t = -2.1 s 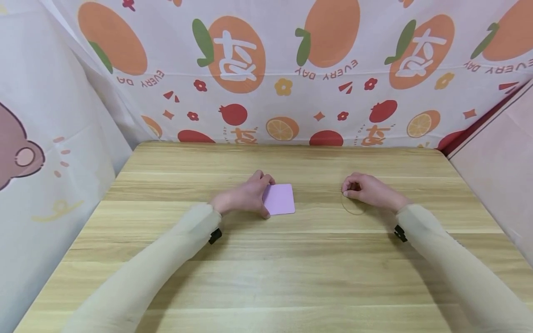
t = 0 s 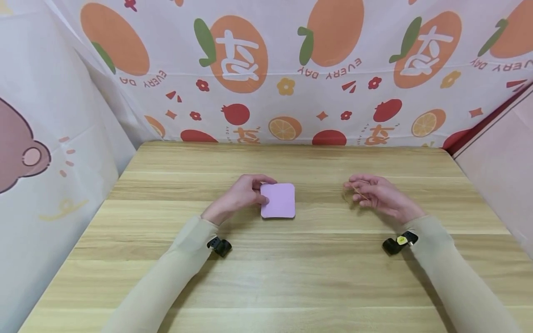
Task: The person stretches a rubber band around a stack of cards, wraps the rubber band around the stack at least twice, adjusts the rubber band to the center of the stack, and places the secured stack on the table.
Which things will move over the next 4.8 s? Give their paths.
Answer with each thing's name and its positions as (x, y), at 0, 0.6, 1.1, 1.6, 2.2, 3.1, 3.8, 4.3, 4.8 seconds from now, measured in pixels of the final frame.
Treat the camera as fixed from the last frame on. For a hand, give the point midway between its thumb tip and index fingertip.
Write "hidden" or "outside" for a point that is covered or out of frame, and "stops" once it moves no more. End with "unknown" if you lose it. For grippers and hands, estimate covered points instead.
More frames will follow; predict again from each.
stack of pink square cards: (278, 201) (280, 198) (278, 196) (282, 194) (288, 196) (293, 191) (290, 188) (285, 177) (277, 168)
thin tan rubber band: (353, 195) (339, 190) (324, 184) (309, 186) (302, 188) (305, 186) (300, 184) (295, 178) (287, 176)
left hand: (258, 193) (261, 191) (259, 189) (263, 186) (269, 189) (267, 194) (264, 192) (260, 182) (252, 173)
right hand: (339, 185) (326, 181) (310, 173) (294, 179) (287, 185) (290, 182) (287, 186) (282, 194) (275, 205)

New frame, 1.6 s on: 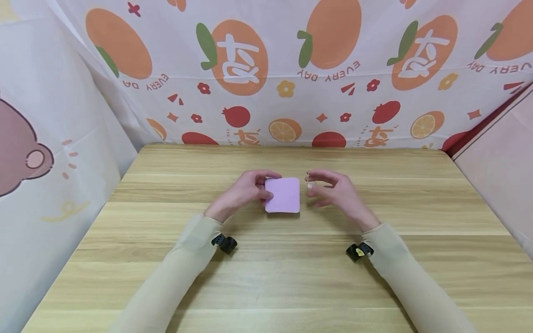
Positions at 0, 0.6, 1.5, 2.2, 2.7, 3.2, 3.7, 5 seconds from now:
stack of pink square cards: (282, 195) (289, 197) (293, 192) (291, 189) (285, 178) (277, 169) (267, 170) (272, 172)
thin tan rubber band: (309, 187) (302, 189) (305, 186) (300, 184) (295, 178) (287, 176) (279, 180) (286, 177)
left hand: (263, 187) (269, 190) (267, 195) (265, 192) (260, 183) (252, 174) (245, 175) (250, 177)
right hand: (294, 180) (287, 185) (290, 183) (287, 187) (282, 195) (275, 206) (268, 203) (284, 180)

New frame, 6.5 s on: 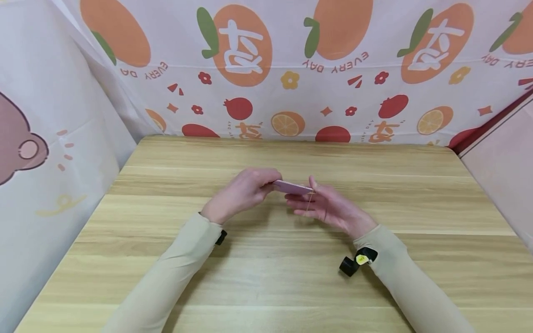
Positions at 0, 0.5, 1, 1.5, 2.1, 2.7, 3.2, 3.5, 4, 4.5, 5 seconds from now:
stack of pink square cards: (291, 188) (295, 187) (286, 180) (279, 172) (274, 171) (275, 170) (283, 173) (288, 179) (296, 188) (300, 190) (301, 196)
thin tan rubber band: (309, 200) (310, 196) (300, 182) (290, 172) (285, 169) (286, 168) (294, 172) (300, 179) (307, 189) (311, 191) (311, 196)
left hand: (262, 189) (266, 188) (262, 181) (257, 173) (251, 174) (253, 174) (259, 176) (264, 182) (272, 190) (275, 190) (276, 194)
right hand: (287, 185) (285, 187) (285, 182) (279, 185) (280, 182) (282, 181) (295, 171) (299, 166) (298, 171) (298, 172) (296, 176)

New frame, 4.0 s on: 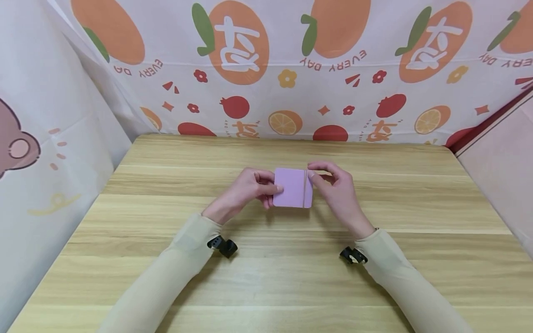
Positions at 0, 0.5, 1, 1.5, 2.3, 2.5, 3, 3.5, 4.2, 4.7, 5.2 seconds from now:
stack of pink square cards: (292, 188) (297, 190) (297, 196) (298, 193) (283, 173) (282, 173) (284, 174) (286, 176) (286, 177) (290, 187) (294, 194)
thin tan rubber band: (304, 189) (307, 191) (307, 197) (308, 194) (293, 173) (292, 172) (293, 173) (293, 175) (293, 176) (298, 188) (301, 195)
left hand: (268, 190) (272, 190) (272, 194) (273, 193) (256, 175) (256, 174) (257, 175) (260, 178) (260, 179) (264, 188) (268, 193)
right hand: (295, 171) (295, 172) (292, 176) (292, 173) (283, 188) (282, 191) (281, 192) (279, 197) (279, 192) (293, 176) (293, 177)

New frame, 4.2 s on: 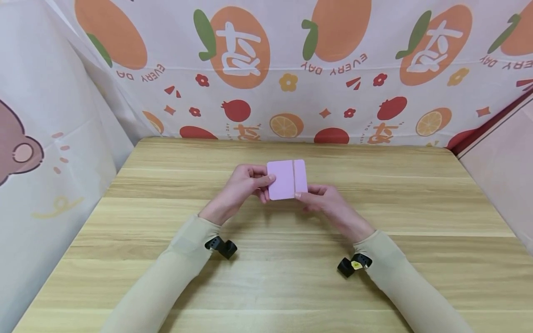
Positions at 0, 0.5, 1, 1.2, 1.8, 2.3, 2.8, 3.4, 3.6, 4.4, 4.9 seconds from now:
stack of pink square cards: (287, 179) (292, 190) (296, 197) (296, 199) (297, 204) (296, 195) (286, 183) (287, 180) (287, 179) (290, 181) (296, 193)
thin tan rubber band: (294, 179) (299, 191) (302, 198) (302, 200) (303, 205) (302, 195) (293, 183) (292, 179) (292, 179) (293, 181) (299, 193)
left hand: (261, 182) (266, 191) (269, 196) (270, 197) (272, 201) (270, 194) (260, 184) (260, 181) (260, 181) (263, 184) (269, 195)
right hand: (281, 195) (294, 179) (294, 179) (293, 181) (289, 185) (294, 179) (282, 192) (278, 197) (278, 197) (279, 195) (293, 180)

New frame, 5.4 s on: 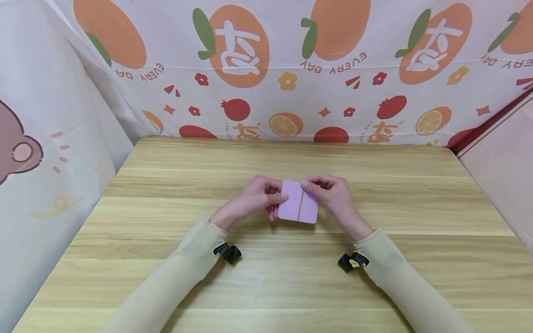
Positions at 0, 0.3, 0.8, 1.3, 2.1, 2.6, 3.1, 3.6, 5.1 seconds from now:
stack of pink square cards: (299, 202) (299, 202) (299, 198) (291, 189) (290, 188) (294, 186) (295, 187) (292, 190) (291, 195)
thin tan rubber band: (301, 202) (300, 203) (301, 198) (293, 189) (292, 188) (296, 186) (296, 187) (294, 190) (292, 195)
left hand: (272, 200) (272, 202) (273, 198) (265, 190) (264, 188) (261, 176) (270, 191) (267, 196) (267, 200)
right hand: (290, 183) (289, 183) (291, 180) (295, 173) (283, 191) (288, 191) (288, 191) (285, 194) (283, 199)

